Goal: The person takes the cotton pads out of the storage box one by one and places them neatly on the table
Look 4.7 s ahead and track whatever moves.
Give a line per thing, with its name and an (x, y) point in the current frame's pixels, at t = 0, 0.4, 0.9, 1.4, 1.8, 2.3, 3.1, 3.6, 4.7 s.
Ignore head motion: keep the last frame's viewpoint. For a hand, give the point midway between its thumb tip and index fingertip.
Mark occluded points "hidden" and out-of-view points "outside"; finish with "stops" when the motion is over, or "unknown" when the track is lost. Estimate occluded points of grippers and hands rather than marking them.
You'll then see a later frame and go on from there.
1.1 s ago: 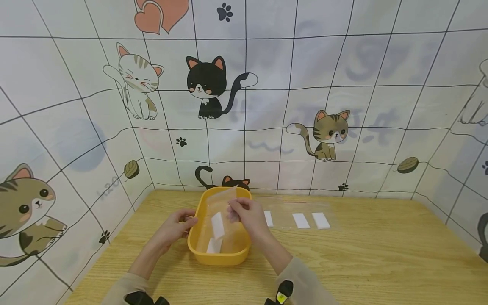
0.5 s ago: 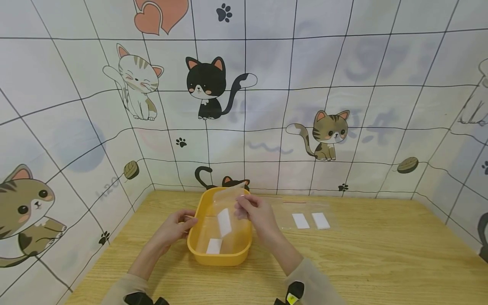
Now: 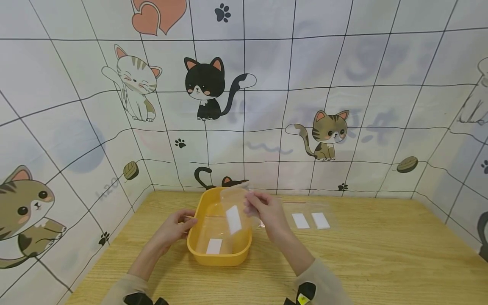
white cotton pad in clear zip bag: (236, 209) (242, 209) (253, 207) (263, 206) (276, 205) (290, 202) (316, 198) (330, 199) (349, 208)
right hand: (249, 196) (255, 195) (266, 193) (276, 191) (289, 191) (303, 190) (330, 188) (343, 188) (360, 195)

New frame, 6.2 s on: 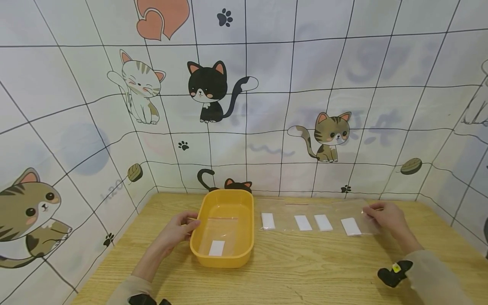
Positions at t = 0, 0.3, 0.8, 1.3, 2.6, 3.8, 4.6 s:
right hand: (372, 209) (373, 212) (375, 216) (376, 218) (367, 205) (343, 199) (324, 199)

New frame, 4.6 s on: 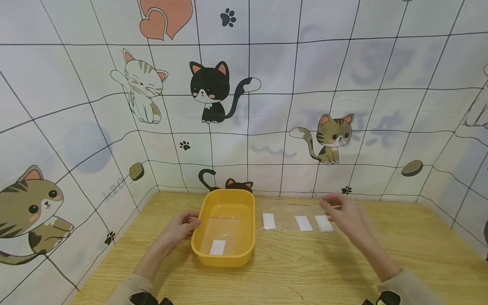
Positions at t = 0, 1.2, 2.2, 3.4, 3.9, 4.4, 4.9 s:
right hand: (325, 200) (290, 198) (263, 203) (236, 211) (235, 217) (231, 225) (231, 230)

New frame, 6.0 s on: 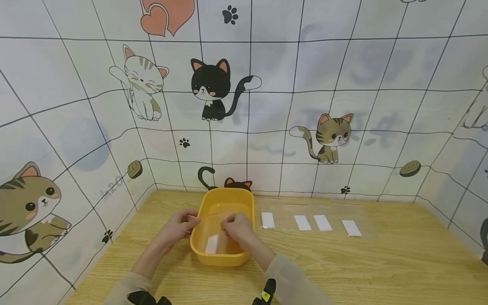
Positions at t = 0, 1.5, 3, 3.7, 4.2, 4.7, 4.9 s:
white cotton pad in clear zip bag: (216, 233) (223, 218) (247, 211) (267, 211) (276, 218) (280, 228) (281, 232)
right hand: (225, 228) (229, 206) (258, 198) (276, 200) (286, 206) (288, 217) (289, 220)

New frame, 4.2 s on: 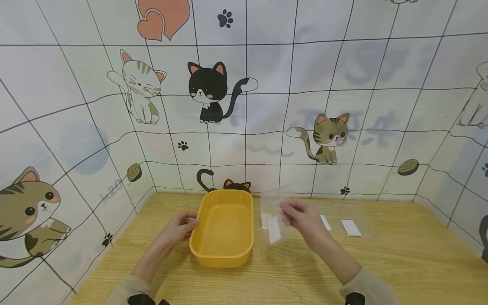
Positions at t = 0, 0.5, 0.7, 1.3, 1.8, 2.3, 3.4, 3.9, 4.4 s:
white cotton pad in clear zip bag: (274, 219) (278, 229) (279, 232) (278, 243) (274, 254) (271, 261) stops
right hand: (284, 206) (286, 217) (287, 220) (286, 231) (285, 243) (286, 249) (292, 252) (292, 249) (294, 246)

